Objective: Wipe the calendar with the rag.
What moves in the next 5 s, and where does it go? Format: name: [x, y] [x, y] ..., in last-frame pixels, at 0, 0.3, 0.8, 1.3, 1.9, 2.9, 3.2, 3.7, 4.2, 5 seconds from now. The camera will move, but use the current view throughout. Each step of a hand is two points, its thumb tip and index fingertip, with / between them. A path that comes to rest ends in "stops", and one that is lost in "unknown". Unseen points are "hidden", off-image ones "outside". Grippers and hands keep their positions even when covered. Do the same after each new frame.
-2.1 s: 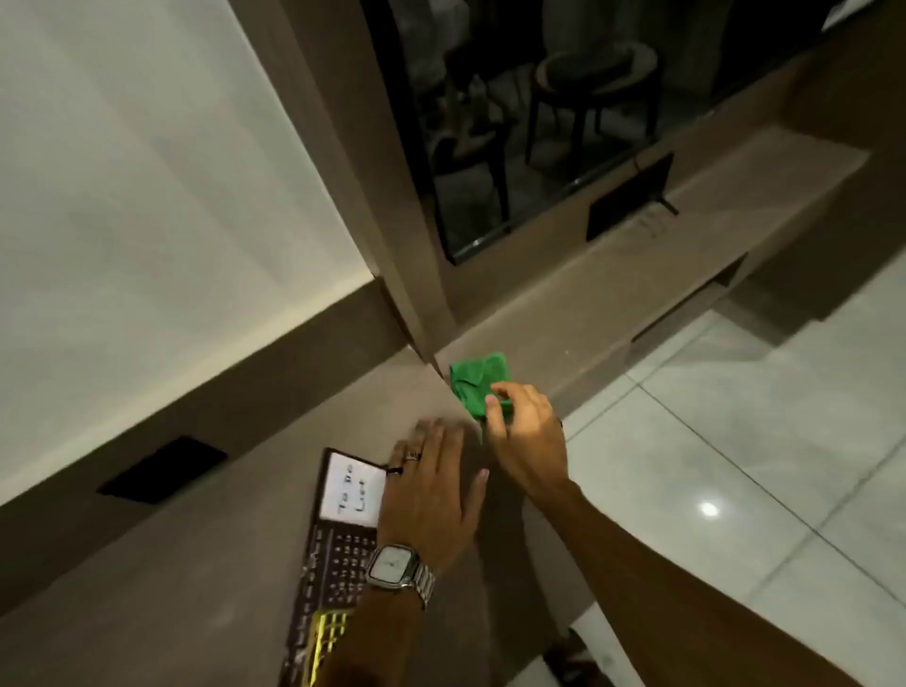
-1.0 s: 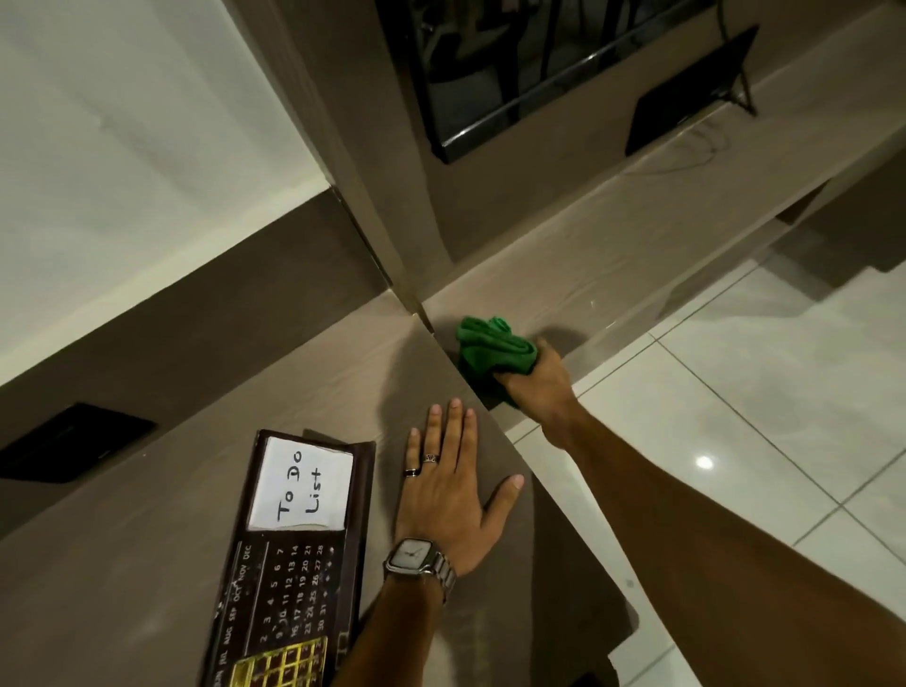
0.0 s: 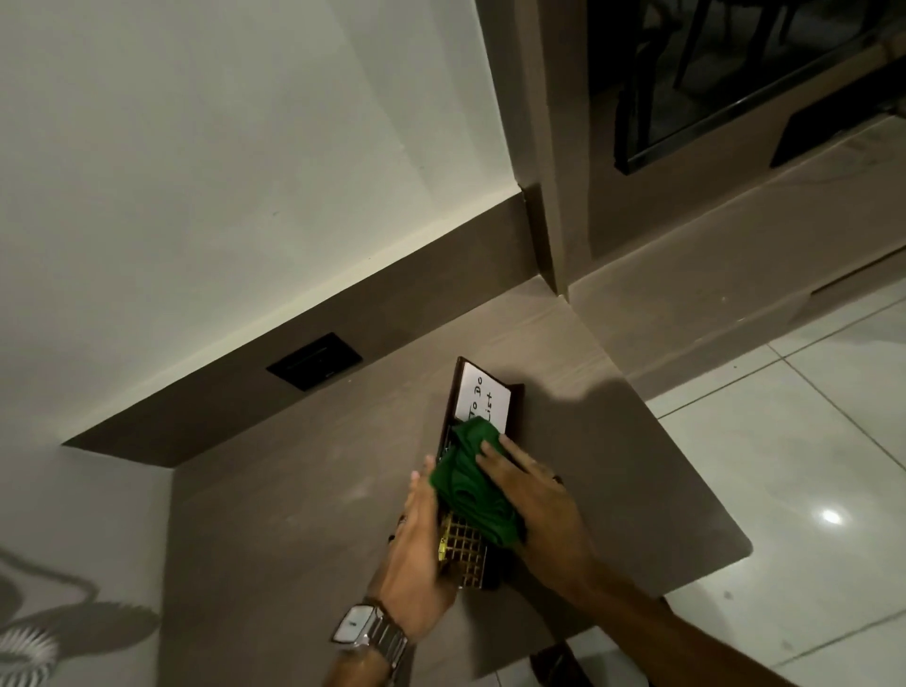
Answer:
green rag: [476, 479] [462, 468] [485, 480] [480, 513] [494, 466] [494, 483] [469, 472] [469, 474] [447, 492] [454, 477]
brown desk calendar with to-do note: [474, 473] [470, 465] [466, 463] [468, 457] [465, 461] [461, 457] stops
left hand: [467, 568]/[433, 454] [449, 556]/[432, 451] [453, 551]/[423, 443] [462, 553]/[423, 440] [454, 554]/[421, 450] [455, 541]/[421, 437] [452, 544]/[421, 446] [449, 557]/[424, 457] [442, 545]/[435, 483] [437, 560]/[408, 454]
right hand: [487, 512]/[482, 448] [473, 499]/[461, 436] [496, 513]/[474, 451] [484, 561]/[463, 489] [506, 493]/[492, 429] [499, 518]/[486, 454] [478, 497]/[462, 437] [478, 508]/[470, 442] [463, 528]/[439, 466] [472, 517]/[440, 466]

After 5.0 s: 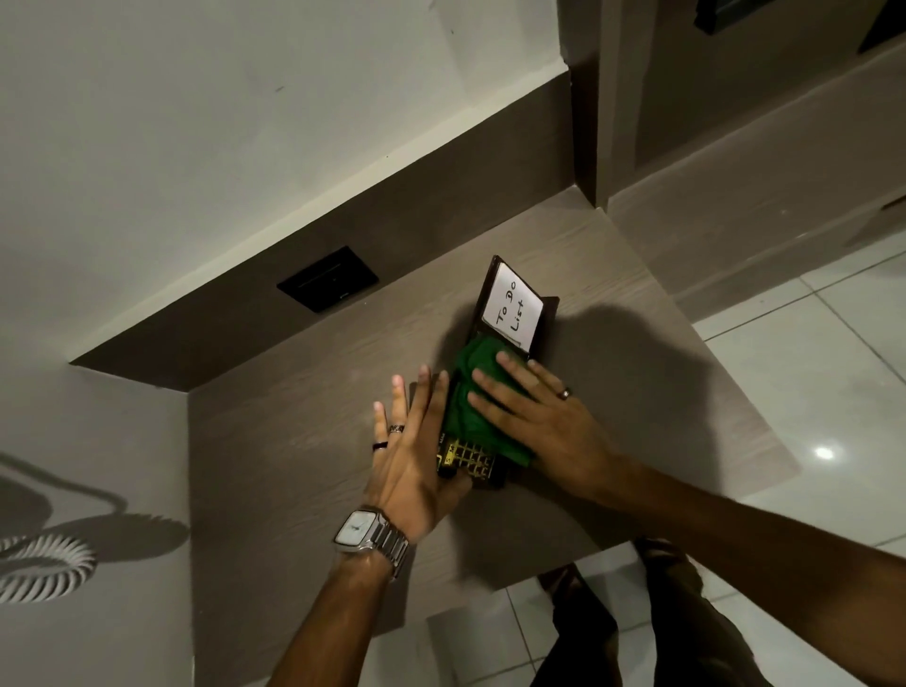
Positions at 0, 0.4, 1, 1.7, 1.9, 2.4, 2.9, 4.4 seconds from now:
green rag: [484, 397] [481, 405] [515, 421] [549, 343] [528, 415] [533, 347] [533, 356] [515, 487]
right hand: [502, 438]/[471, 384] [503, 449]/[465, 396] [526, 472]/[499, 406] [549, 384]/[536, 336] [529, 466]/[506, 415] [545, 398]/[525, 363] [542, 420]/[524, 379] [534, 515]/[498, 496]

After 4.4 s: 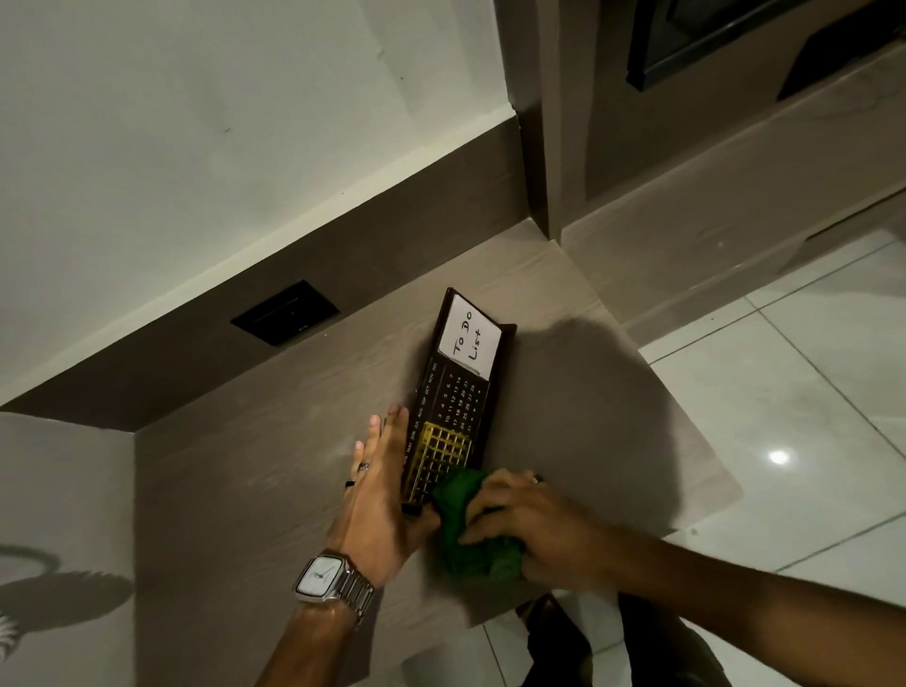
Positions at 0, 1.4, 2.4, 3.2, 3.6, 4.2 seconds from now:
green rag: [476, 525] [479, 469] [488, 419] [473, 511] [433, 421] [414, 393]
left hand: [437, 512]/[395, 406] [434, 486]/[400, 405] [434, 484]/[400, 407] [434, 486]/[400, 403] [432, 493]/[412, 409] [439, 483]/[427, 424]
right hand: [496, 554]/[459, 536] [501, 519]/[466, 475] [498, 468]/[475, 419] [500, 563]/[459, 511] [484, 458]/[432, 424] [461, 431]/[415, 393]

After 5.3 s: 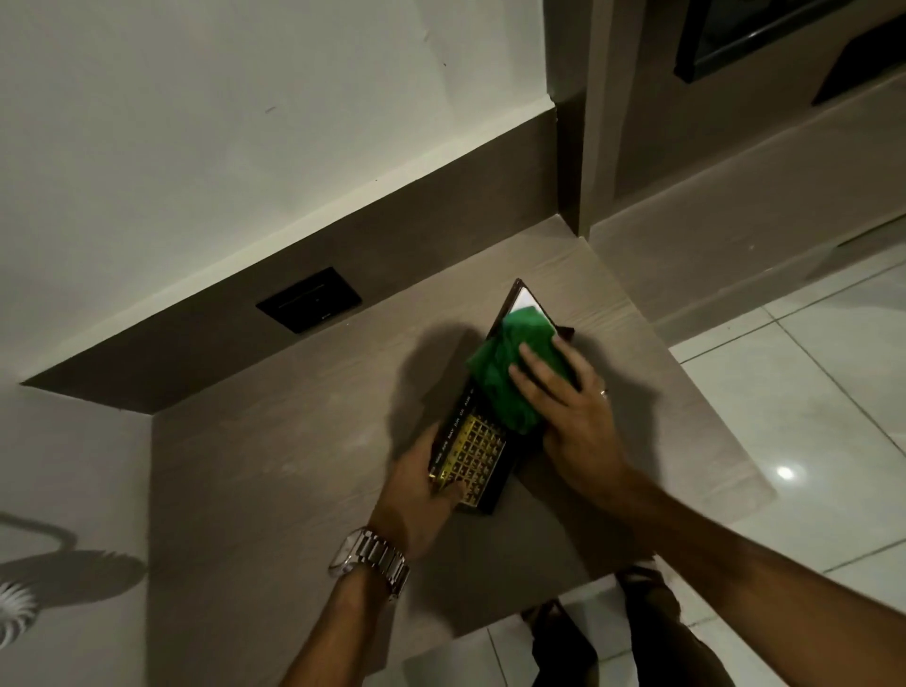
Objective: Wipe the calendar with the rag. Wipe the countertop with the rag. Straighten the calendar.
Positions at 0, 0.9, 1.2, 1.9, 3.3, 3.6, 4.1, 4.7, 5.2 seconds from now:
green rag: [520, 368] [517, 461] [582, 281] [559, 330] [680, 309] [656, 262] [634, 278] [641, 272] [641, 272]
brown desk calendar with to-do note: [497, 398] [494, 394] [497, 395] [493, 395] [475, 404] [475, 404] [475, 404] [475, 404] [484, 390]
left hand: [448, 486]/[436, 425] [464, 482]/[458, 429] [469, 479]/[457, 424] [470, 482]/[457, 424] [660, 375]/[608, 304] [667, 399]/[622, 343] [658, 405]/[618, 345] [572, 374]/[539, 304] [450, 428]/[403, 364]
right hand: [546, 408]/[517, 360] [537, 492]/[511, 464] [609, 323]/[589, 263] [570, 383]/[548, 329] [712, 341]/[702, 283] [683, 291]/[671, 249] [664, 316]/[629, 272] [539, 284]/[519, 221] [524, 309]/[515, 284]

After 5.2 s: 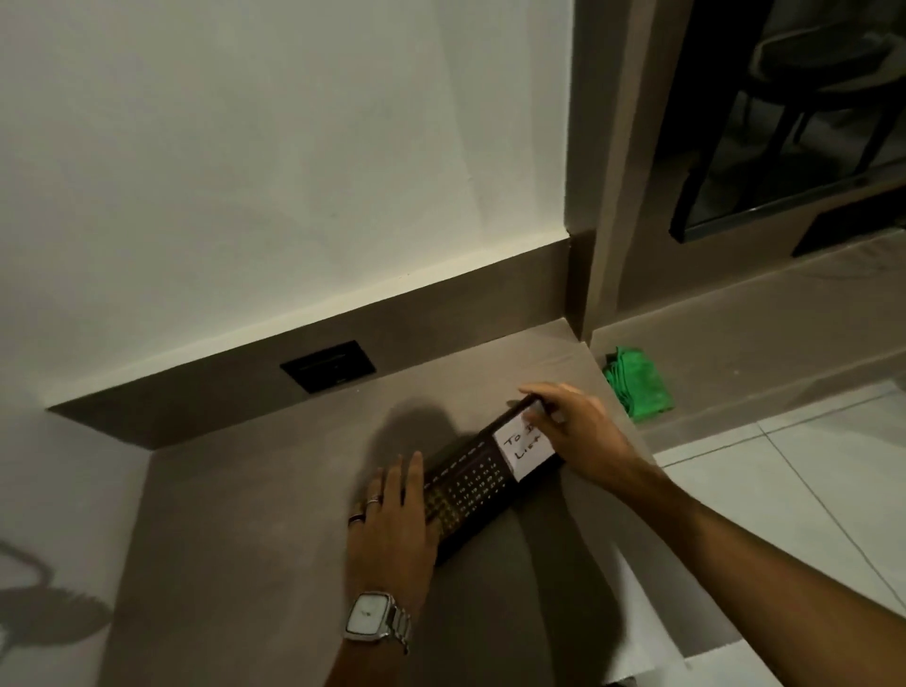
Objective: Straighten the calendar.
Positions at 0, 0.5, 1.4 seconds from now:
brown desk calendar with to-do note: [481, 476] [421, 457] [389, 436]
left hand: [445, 512]/[411, 443] [363, 477]/[325, 464] [329, 459]/[272, 446]
right hand: [528, 408]/[521, 383] [505, 429]/[488, 410] [484, 390]/[488, 367]

